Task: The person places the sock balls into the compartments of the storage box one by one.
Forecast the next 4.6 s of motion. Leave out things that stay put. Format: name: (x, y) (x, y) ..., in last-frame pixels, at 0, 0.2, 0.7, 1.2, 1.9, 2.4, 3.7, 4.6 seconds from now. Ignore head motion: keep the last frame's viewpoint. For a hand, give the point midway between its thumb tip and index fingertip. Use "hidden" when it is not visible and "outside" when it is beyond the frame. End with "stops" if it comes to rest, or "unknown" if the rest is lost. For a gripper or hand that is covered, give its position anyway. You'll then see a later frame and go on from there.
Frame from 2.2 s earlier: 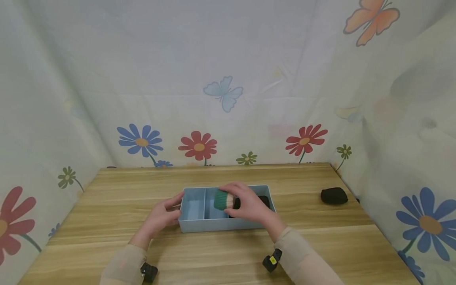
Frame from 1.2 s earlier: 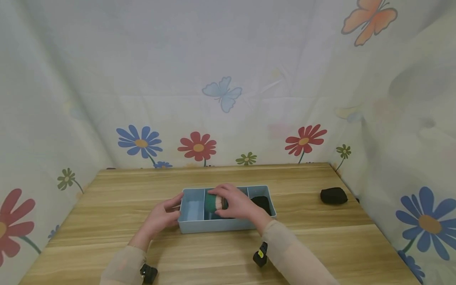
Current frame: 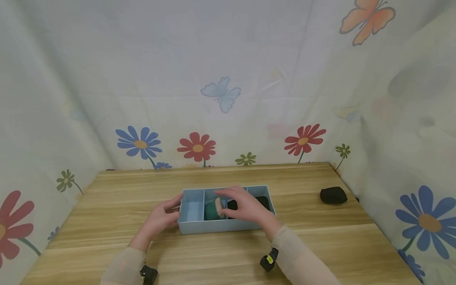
right hand: (215, 201) (219, 201) (233, 200) (246, 199) (271, 195) (289, 193) (324, 182) (326, 187)

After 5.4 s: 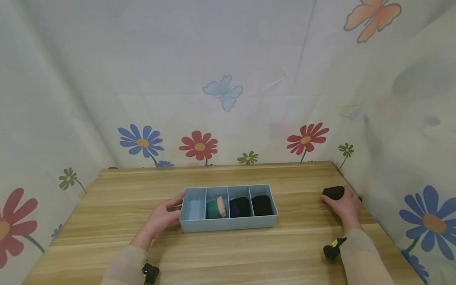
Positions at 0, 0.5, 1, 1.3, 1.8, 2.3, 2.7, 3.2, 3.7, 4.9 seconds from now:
black sock ball: (335, 193) (333, 194) (327, 194) (322, 191) (313, 187) (300, 180) (289, 178) (271, 177) (254, 180) (211, 196)
right hand: (328, 189) (326, 192) (321, 190) (316, 188) (306, 183) (292, 177) (281, 175) (264, 175) (248, 178) (206, 194)

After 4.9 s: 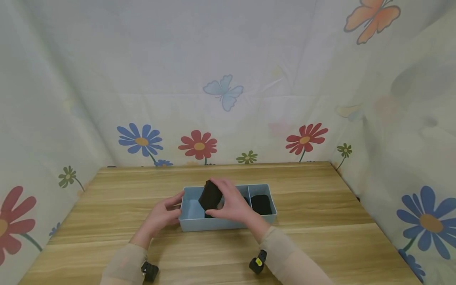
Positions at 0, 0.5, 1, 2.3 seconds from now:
black sock ball: (210, 196) (198, 199) (193, 202) (193, 208)
right hand: (205, 194) (193, 196) (188, 200) (194, 198)

